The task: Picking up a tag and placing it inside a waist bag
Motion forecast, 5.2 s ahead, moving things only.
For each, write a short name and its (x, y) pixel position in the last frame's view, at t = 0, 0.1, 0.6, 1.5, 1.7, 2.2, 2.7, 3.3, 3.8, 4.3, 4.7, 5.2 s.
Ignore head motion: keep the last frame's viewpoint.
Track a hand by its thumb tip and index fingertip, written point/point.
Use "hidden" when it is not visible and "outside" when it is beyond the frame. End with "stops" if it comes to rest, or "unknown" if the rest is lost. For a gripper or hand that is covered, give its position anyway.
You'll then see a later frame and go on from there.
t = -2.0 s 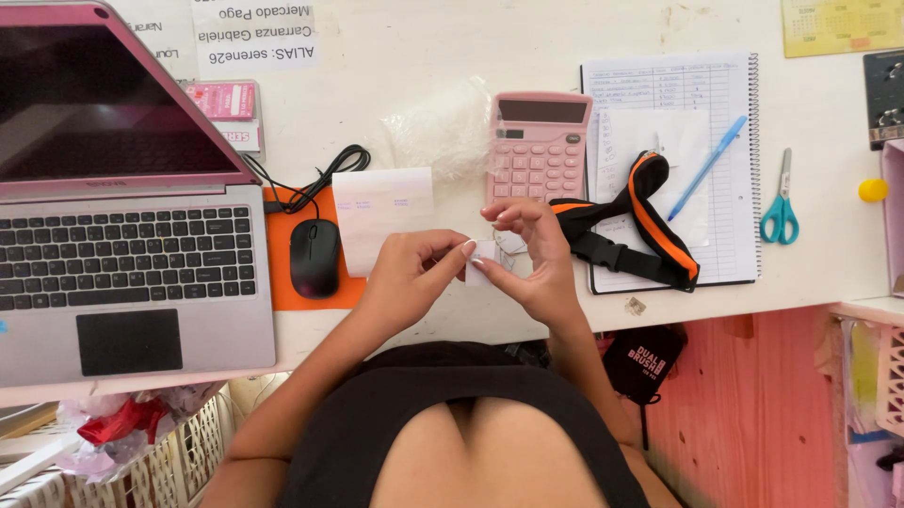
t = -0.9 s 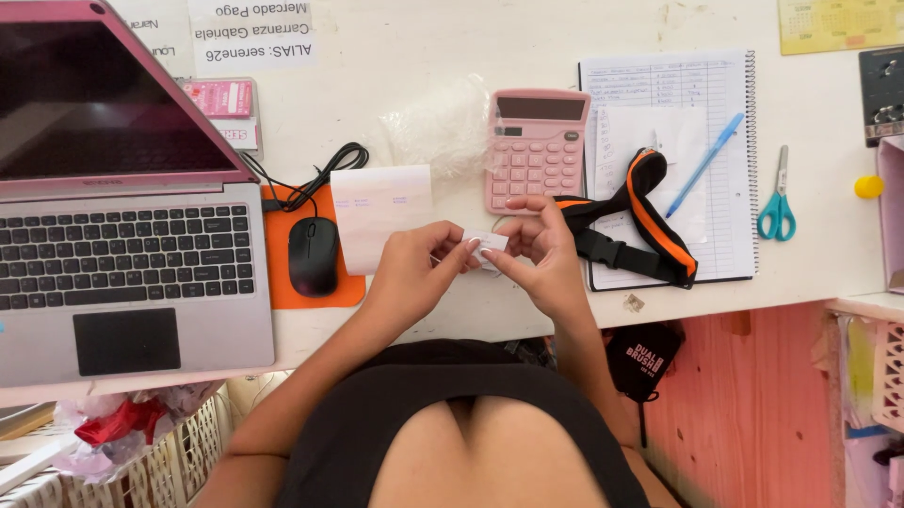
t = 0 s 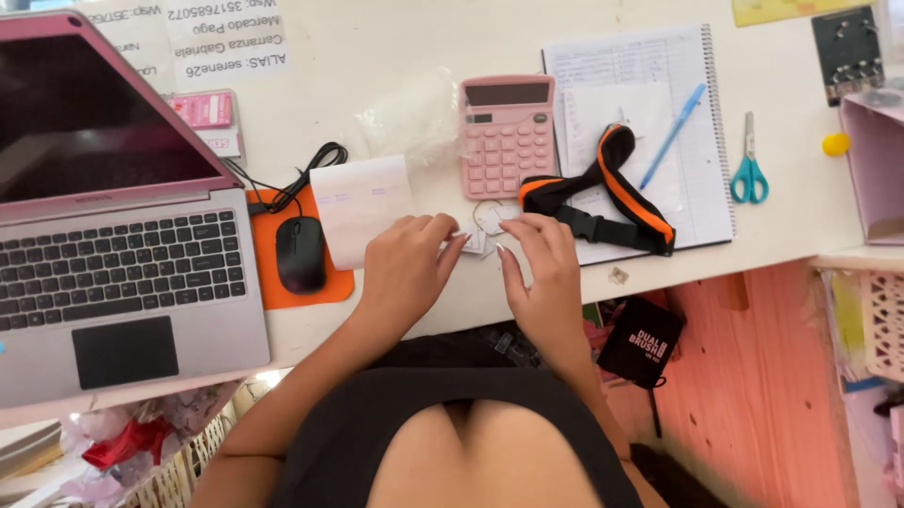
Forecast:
left hand: (458, 243)/(450, 235) (477, 255)/(487, 222) (532, 341)/(586, 294) outside outside outside outside outside outside outside outside outside
right hand: (501, 245)/(499, 225) (527, 269)/(520, 242) (550, 345)/(608, 297) outside outside outside outside outside outside outside outside outside

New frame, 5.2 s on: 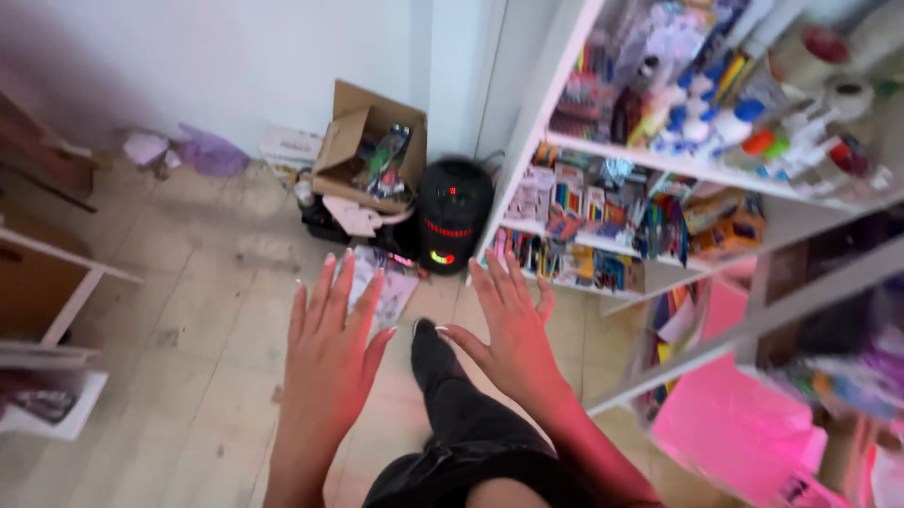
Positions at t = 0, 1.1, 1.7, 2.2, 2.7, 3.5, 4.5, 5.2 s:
left hand: (394, 329)/(379, 276) (430, 177)/(434, 147) (428, 186)/(436, 158) (431, 172)/(437, 147) (429, 175)/(434, 151) (421, 153)/(426, 134) (223, 57)/(172, 17) outside
right hand: (441, 329)/(470, 265) (433, 169)/(441, 163) (436, 167)/(438, 169) (432, 179)/(433, 174) (434, 176)/(441, 171) (427, 146)/(431, 133) (214, 37)/(208, 6) outside

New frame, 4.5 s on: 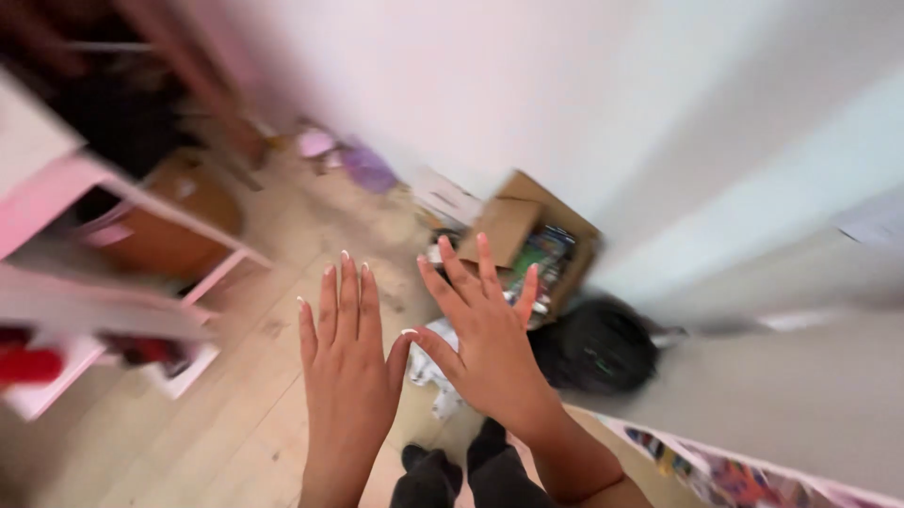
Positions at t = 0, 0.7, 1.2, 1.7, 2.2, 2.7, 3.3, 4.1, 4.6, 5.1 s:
left hand: (410, 330)/(366, 271) outside outside outside unknown
right hand: (409, 329)/(418, 261) outside outside outside unknown

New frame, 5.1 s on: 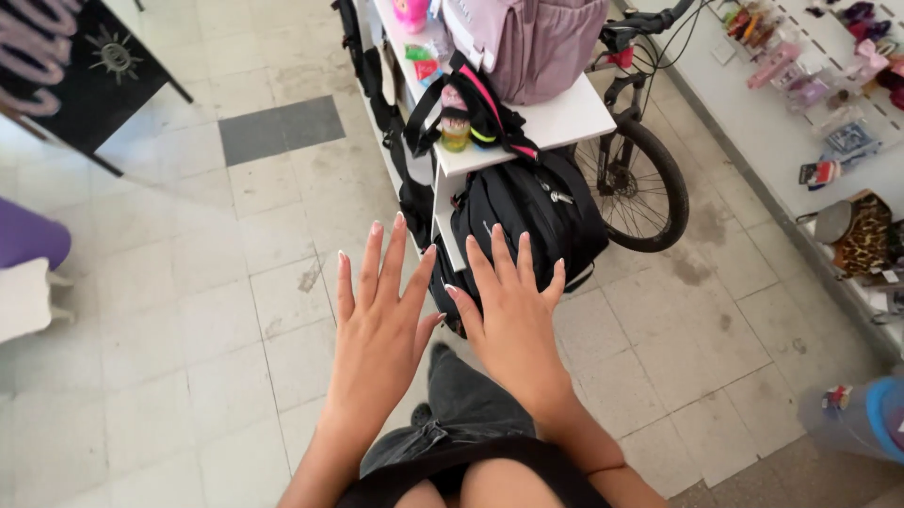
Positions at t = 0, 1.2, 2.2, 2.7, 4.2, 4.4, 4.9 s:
black waist bag with pink zipper: (487, 107) (488, 92) (497, 103) (492, 238) outside outside outside
left hand: (436, 314)/(432, 248) (470, 48)/(482, 28) outside (469, 176)/(515, 166) outside outside unknown
right hand: (453, 288)/(469, 241) (501, 51)/(502, 48) (543, 90)/(542, 91) (486, 210)/(512, 200) outside outside unknown

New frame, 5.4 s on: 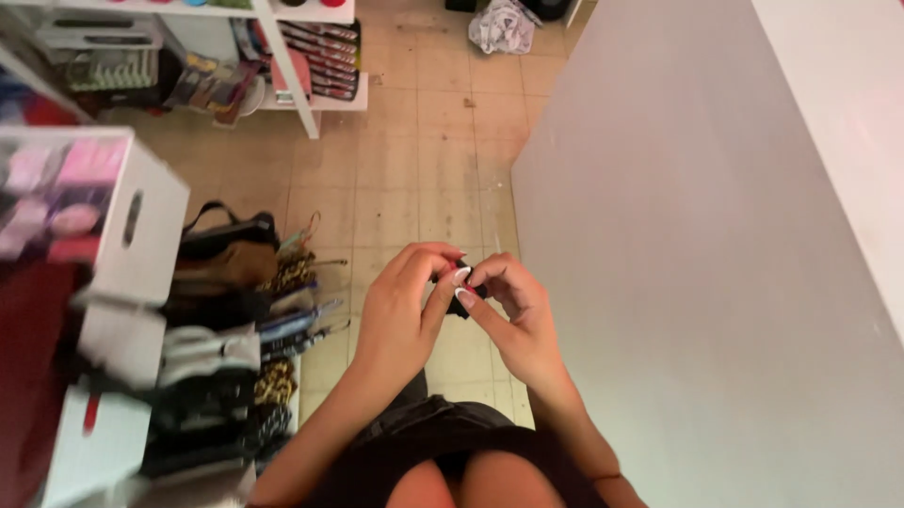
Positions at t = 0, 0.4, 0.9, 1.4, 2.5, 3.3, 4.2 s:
black waist bag with pink zipper: (460, 289) (465, 35) outside outside outside outside outside
left hand: (462, 270)/(451, 282) outside/(458, 10) outside outside outside outside outside
right hand: (461, 296)/(469, 285) (466, 35)/(472, 32) outside outside outside outside outside

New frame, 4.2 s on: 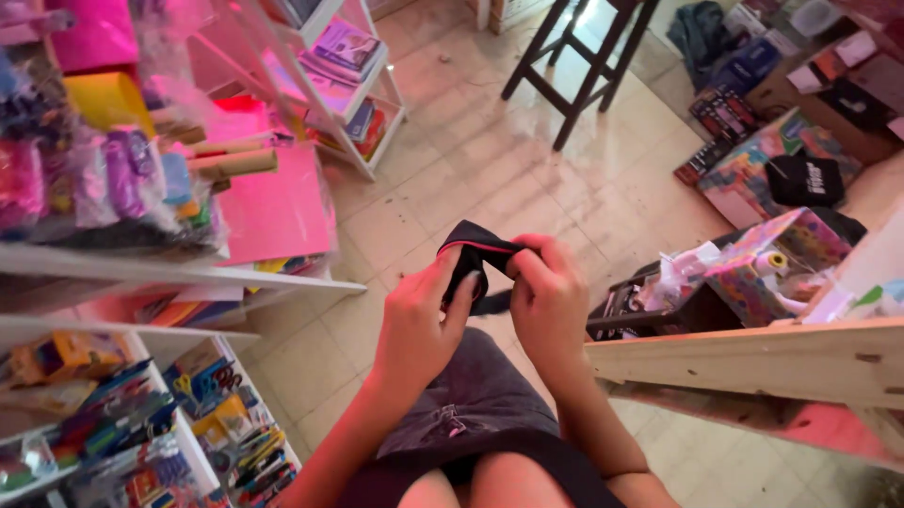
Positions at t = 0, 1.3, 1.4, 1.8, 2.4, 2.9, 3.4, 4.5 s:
black waist bag with pink zipper: (476, 257) (619, 105) (633, 87) (650, 48) (675, 31) (681, 4) outside outside
left hand: (471, 281)/(468, 245) (574, 112)/(600, 76) (587, 91)/(614, 60) (602, 38)/(626, 23) (641, 30)/(657, 7) outside outside outside
right hand: (524, 266)/(511, 274) (641, 116)/(639, 109) (658, 103)/(655, 90) (679, 83)/(682, 51) (697, 47)/(701, 37) (695, 48)/(701, 25) (676, 55)/outside outside

